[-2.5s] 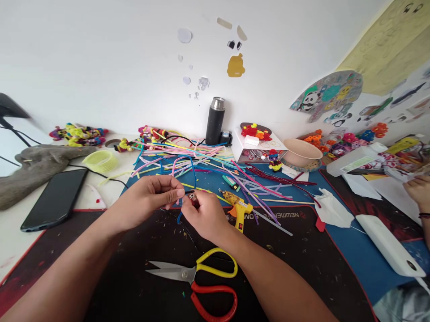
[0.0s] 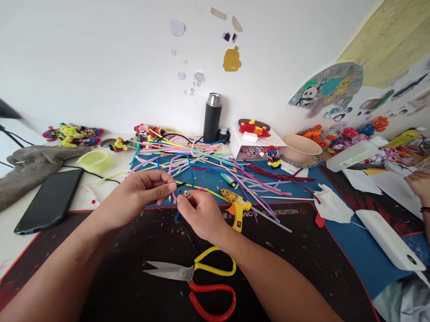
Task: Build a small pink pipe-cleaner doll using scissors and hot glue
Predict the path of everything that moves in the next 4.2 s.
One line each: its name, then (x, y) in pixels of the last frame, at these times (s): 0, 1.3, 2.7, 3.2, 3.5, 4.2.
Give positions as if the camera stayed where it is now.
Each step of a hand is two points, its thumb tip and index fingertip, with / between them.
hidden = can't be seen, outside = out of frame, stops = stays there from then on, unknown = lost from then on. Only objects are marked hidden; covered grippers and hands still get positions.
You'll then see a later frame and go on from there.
red lighter: (187, 197) (190, 191) (167, 223) (144, 236) (151, 231) (151, 231)
black pipe cleaner: (179, 185) (175, 178) (168, 174) (160, 173) (158, 174) (156, 171)
left hand: (182, 186)/(172, 194) (174, 179)/(175, 182) (167, 172)/(168, 175) (167, 172)/(169, 173) stops
right hand: (176, 197)/(190, 210) (178, 188)/(192, 204) (144, 232)/(161, 228) (133, 251)/(145, 235) (160, 259)/(168, 248) (204, 312)/(196, 274)

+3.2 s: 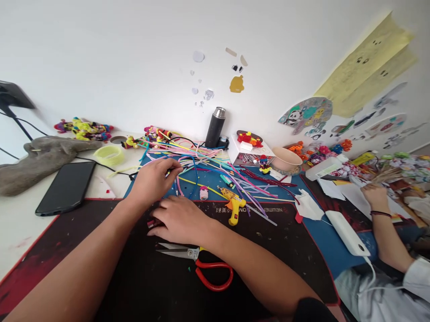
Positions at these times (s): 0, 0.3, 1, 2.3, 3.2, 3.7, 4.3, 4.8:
red and yellow handled scissors: (194, 254) (194, 254) (193, 256) (205, 205) (194, 190) stops
red lighter: (154, 223) (161, 218) stops
black pipe cleaner: (173, 169) (170, 169) (169, 167) (173, 170) (174, 175) (175, 178) stops
left hand: (180, 168)/(180, 170) (179, 167)/(179, 169) (177, 167)/(177, 168) (183, 168)/(180, 171) (187, 173)/(183, 178) (188, 176)/(183, 180) stops
right hand: (146, 234)/(156, 222) (175, 238)/(179, 230) (207, 283)/(200, 255) (220, 201)/(197, 211) (193, 184)/(185, 197) stops

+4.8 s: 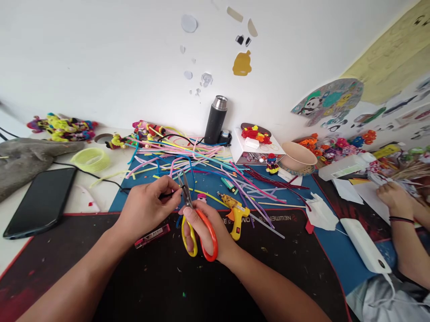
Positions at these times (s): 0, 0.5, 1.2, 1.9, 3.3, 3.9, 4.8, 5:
red and yellow handled scissors: (189, 207) (191, 207) (191, 215) (191, 215) (128, 281) stops
black pipe cleaner: (167, 194) (168, 194) (174, 202) (163, 189) (178, 195) (171, 177) (178, 176) (169, 176)
left hand: (181, 192)/(176, 194) (181, 194)/(177, 197) (183, 201)/(181, 203) (175, 189)/(172, 192) (175, 189)/(171, 194) (164, 177)/(162, 178) (176, 195)/(176, 198) (178, 196)/(175, 197)
right hand: (184, 206)/(179, 216) (183, 207)/(181, 216) (181, 222)/(185, 226) (183, 217)/(184, 225) (180, 213)/(179, 222) (208, 188)/(205, 193) (193, 205)/(189, 211) (195, 216)/(191, 220)

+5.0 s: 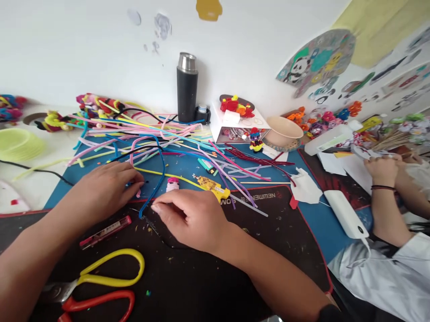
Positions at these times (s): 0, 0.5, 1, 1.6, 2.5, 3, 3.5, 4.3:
tiny black pipe-cleaner piece: hidden hidden hidden hidden (145, 180) (126, 189) (107, 199) (74, 180)
left hand: (142, 183)/(142, 185) (139, 180)/(139, 181) (138, 178)/(136, 181) (138, 170)/(138, 177) (146, 174)/(143, 190) (107, 143)/(154, 153) (71, 139)/(127, 144) outside/(73, 115)
right hand: (148, 205)/(148, 210) (203, 222)/(202, 213) (205, 204)/(204, 198) (145, 177)/(144, 178) (150, 179)/(149, 181) (124, 200)/(126, 202) (114, 200)/(106, 199) (152, 178)/(153, 179)

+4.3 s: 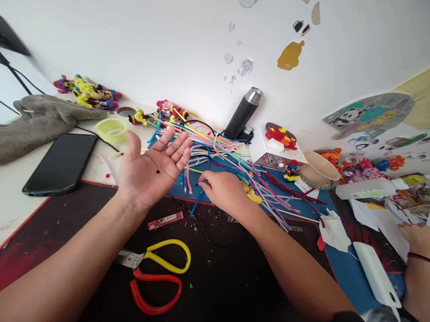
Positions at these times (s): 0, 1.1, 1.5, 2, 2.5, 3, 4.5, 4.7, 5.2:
tiny black pipe-cleaner piece: (158, 172) (171, 180) (173, 183) (172, 184) (173, 185) (176, 187) stops
tiny black pipe-cleaner piece: hidden (190, 186) (173, 193) (172, 194) (173, 195) (178, 193) (181, 191) stops
left hand: (123, 128)/(173, 124) (146, 136)/(187, 139) (152, 137)/(192, 143) (150, 137)/(191, 142) (151, 134)/(195, 143) (163, 134)/(197, 148) (165, 137)/(201, 151) stops
right hand: (201, 183)/(200, 183) (196, 184)/(194, 186) (175, 192)/(170, 193) (182, 192)/(173, 192) (176, 197)/(172, 193) (183, 193)/(179, 196) (184, 192)/(183, 191) stops

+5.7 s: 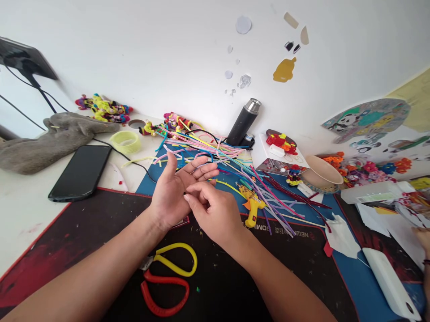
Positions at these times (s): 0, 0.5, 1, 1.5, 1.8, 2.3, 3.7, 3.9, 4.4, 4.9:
left hand: (171, 149)/(205, 158) (173, 149)/(207, 161) (176, 151)/(206, 161) (173, 147)/(203, 158) (175, 146)/(207, 160) (171, 150)/(208, 161) (174, 148)/(207, 161) (175, 149)/(209, 162) (177, 153)/(211, 164) (189, 157)/(210, 169)
right hand: (187, 195)/(185, 192) (188, 195)/(185, 196) (188, 194)/(185, 192) (197, 195)/(193, 193) (194, 198)/(190, 195) (194, 197)/(190, 198) (195, 195)/(191, 194) (194, 195)/(190, 195) (195, 196)/(191, 198) (204, 192)/(201, 194)

